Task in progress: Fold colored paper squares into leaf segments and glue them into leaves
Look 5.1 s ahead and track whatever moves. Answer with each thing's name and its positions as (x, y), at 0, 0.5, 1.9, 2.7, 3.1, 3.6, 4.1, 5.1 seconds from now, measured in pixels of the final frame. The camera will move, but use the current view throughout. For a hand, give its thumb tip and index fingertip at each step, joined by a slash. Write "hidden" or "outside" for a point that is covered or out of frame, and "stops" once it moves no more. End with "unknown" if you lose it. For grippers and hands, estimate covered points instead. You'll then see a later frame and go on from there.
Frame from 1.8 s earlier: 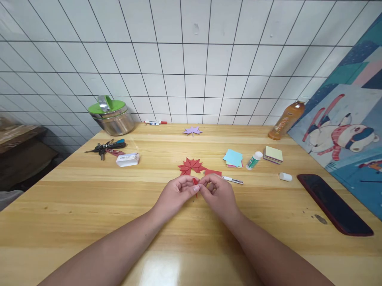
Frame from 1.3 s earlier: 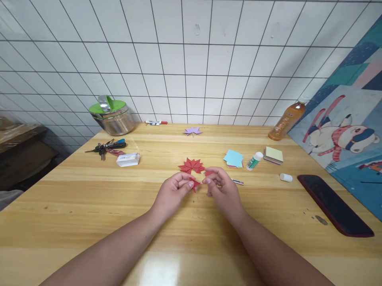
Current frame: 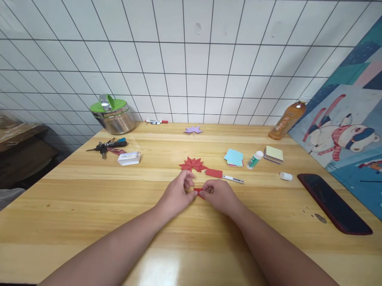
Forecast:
small red paper strip (leaf stem): (198, 191) (202, 190) (203, 194) (202, 195) (203, 195) (204, 191) (204, 193) (208, 198)
green and white glue stick: (255, 160) (255, 160) (255, 160) (255, 160) (256, 155) (224, 169) (209, 179) (206, 178)
left hand: (197, 191)/(195, 179) (200, 196)/(201, 199) (200, 212)/(206, 208) (201, 217)/(208, 201) (202, 218)/(206, 201) (209, 222)/(209, 198) stops
right hand: (201, 192)/(202, 195) (205, 191)/(206, 195) (206, 189)/(206, 187) (269, 162)/(282, 159) (252, 160)/(252, 156) (220, 171)/(222, 168) (205, 182)/(207, 178) (202, 181)/(203, 177)

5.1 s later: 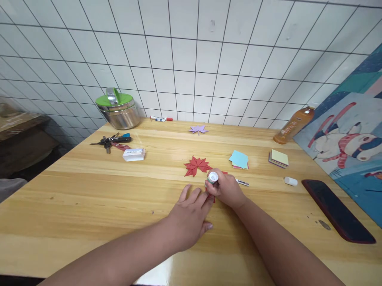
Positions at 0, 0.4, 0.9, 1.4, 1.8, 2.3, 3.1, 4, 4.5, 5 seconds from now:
small red paper strip (leaf stem): (213, 199) (210, 192) (211, 194) (202, 184) (199, 174) (207, 180) (202, 182) (199, 196) (202, 197) (204, 193)
green and white glue stick: (213, 179) (251, 159) (273, 150) (263, 159) (266, 160) stops
left hand: (215, 225)/(216, 198) (211, 212)/(214, 200) (205, 193)/(209, 200) (201, 187)/(203, 189) (196, 181)/(199, 178) (202, 188)/(205, 178) (197, 178)/(197, 180) (203, 187)/(203, 190) (204, 189)/(205, 191) (203, 188)/(206, 189)
right hand: (208, 181)/(208, 177) (248, 159)/(253, 156) (274, 153)/(271, 153) (254, 164)/(258, 162) (213, 179)/(209, 174) (209, 179)/(206, 177) (206, 182)/(206, 185) (202, 193)/(198, 193) (202, 196)/(204, 197) (205, 193)/(201, 197)

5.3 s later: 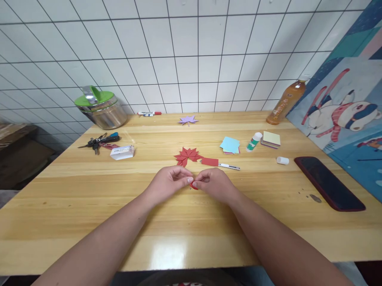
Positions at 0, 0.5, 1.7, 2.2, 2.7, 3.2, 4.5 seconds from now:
small red paper strip (leaf stem): (193, 184) (193, 182) (193, 181) (194, 181) (194, 182) (192, 169) (195, 177)
left hand: (193, 179)/(194, 177) (191, 177)/(192, 180) (194, 180)/(194, 181) (194, 179)/(194, 182) (194, 180)/(194, 181) (187, 169)/(188, 169) (197, 182)/(197, 182)
right hand: (193, 183)/(195, 186) (196, 182)/(195, 186) (195, 184)/(195, 187) (195, 184)/(198, 185) (194, 181)/(195, 185) (193, 181)/(192, 168) (194, 176)/(196, 179)

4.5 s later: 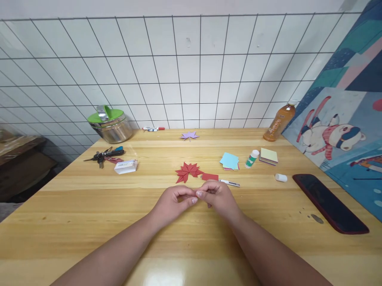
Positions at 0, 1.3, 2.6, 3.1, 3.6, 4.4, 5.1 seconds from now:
small red paper strip (leaf stem): (196, 193) (198, 189) (206, 209) stops
green and white glue stick: (252, 159) (252, 159) (252, 159) (252, 159) (239, 155) (201, 186) (196, 188)
red origami maple leaf: (189, 171) (189, 171) (189, 182) (191, 192) (194, 195) (193, 199) (194, 202)
left hand: (198, 199)/(198, 198) (196, 196)/(196, 200) (182, 189)/(191, 181) (187, 199)/(195, 185) (192, 199)/(197, 184) (194, 202)/(195, 190) (192, 201)/(198, 187)
right hand: (195, 192)/(197, 196) (195, 190)/(199, 194) (212, 186)/(212, 189) (253, 163)/(274, 154) (238, 161)/(241, 151) (196, 184)/(202, 184) (189, 188)/(197, 189)

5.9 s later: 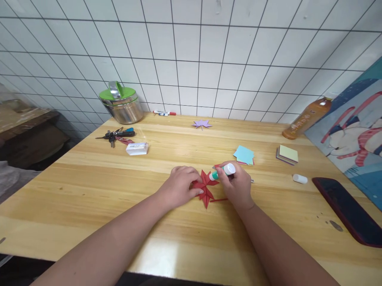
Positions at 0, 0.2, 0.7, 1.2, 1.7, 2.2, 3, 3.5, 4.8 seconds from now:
green and white glue stick: (221, 172) (215, 176) (213, 176) (211, 178) (207, 181) (213, 184) (209, 186) (208, 188) (212, 175)
red origami maple leaf: (205, 187) (205, 189) (205, 190) (205, 191) (203, 195) (202, 190) stops
left hand: (203, 191)/(203, 184) (203, 192)/(201, 186) (202, 187)/(205, 178) (200, 188)/(203, 181) (201, 195)/(204, 184) (202, 192)/(207, 178) (199, 196)/(203, 183) (199, 195)/(202, 185) (198, 196)/(204, 192)
right hand: (218, 168)/(220, 169) (210, 174)/(212, 174) (206, 175)/(210, 175) (203, 178)/(208, 178) (199, 182)/(205, 181) (207, 182)/(210, 183) (201, 186)/(205, 184) (200, 190)/(204, 188) (206, 174)/(211, 175)

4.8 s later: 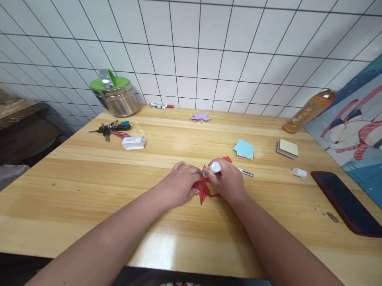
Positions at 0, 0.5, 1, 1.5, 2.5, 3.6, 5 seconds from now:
green and white glue stick: (212, 169) (217, 167) (223, 165) (210, 170) (225, 170) (235, 160) hidden
red origami maple leaf: (203, 185) (203, 184) (204, 183) (202, 186) (204, 185) (205, 184) (202, 171)
left hand: (197, 191)/(203, 186) (197, 191)/(203, 186) (199, 191)/(203, 177) (199, 191)/(207, 164) (198, 191)/(209, 177) (197, 190)/(209, 182) (191, 174)/(197, 165)
right hand: (206, 168)/(210, 169) (210, 166)/(215, 166) (221, 161)/(222, 162) (201, 171)/(205, 169) (221, 165)/(223, 167) (241, 154)/(238, 156) unknown

